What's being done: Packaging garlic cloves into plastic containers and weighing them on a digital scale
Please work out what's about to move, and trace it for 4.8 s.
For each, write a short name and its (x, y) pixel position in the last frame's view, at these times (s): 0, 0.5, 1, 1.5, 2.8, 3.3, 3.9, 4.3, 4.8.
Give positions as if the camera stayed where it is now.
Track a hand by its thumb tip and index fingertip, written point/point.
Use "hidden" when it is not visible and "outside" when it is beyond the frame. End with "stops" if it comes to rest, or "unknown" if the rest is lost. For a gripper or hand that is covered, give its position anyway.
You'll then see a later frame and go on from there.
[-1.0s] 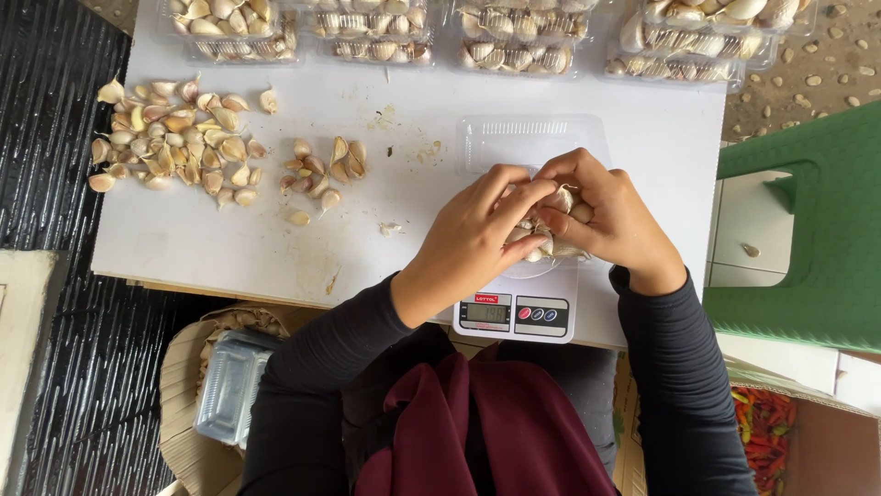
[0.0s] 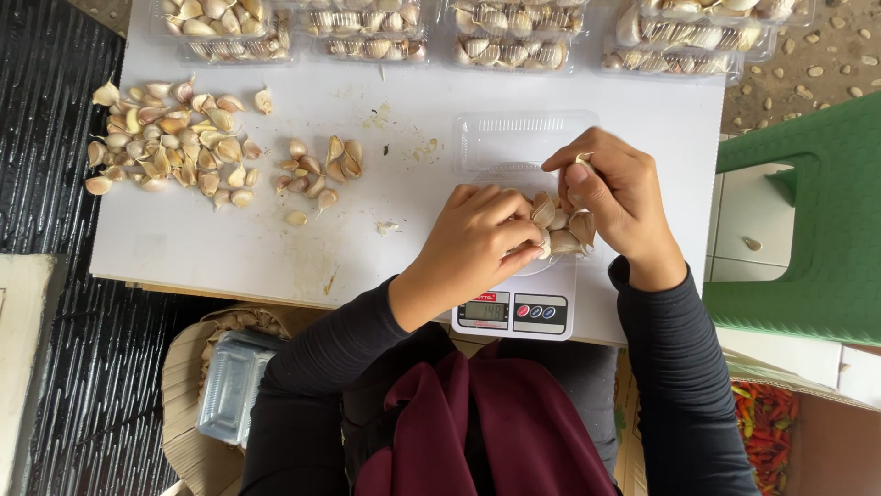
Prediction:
plump garlic clove: (577, 189) (599, 198) (600, 207) (596, 181) (584, 177) (564, 197) hidden hidden hidden
left hand: (534, 246)/(531, 240) (532, 231)/(535, 219) (548, 245)/(552, 238) (553, 258)/(562, 236) (501, 219)/(504, 219) (532, 231)/(542, 212) (527, 231)/(543, 197) (399, 196)/(396, 162) (410, 187)/(417, 175)
right hand: (571, 164)/(550, 171) (557, 210)/(558, 200) (560, 224)/(562, 211) (590, 156)/(582, 159) (580, 191)/(550, 171) (572, 194)/(567, 180) (557, 205)/(558, 195) (595, 145)/(590, 148) (589, 138)/(596, 121)

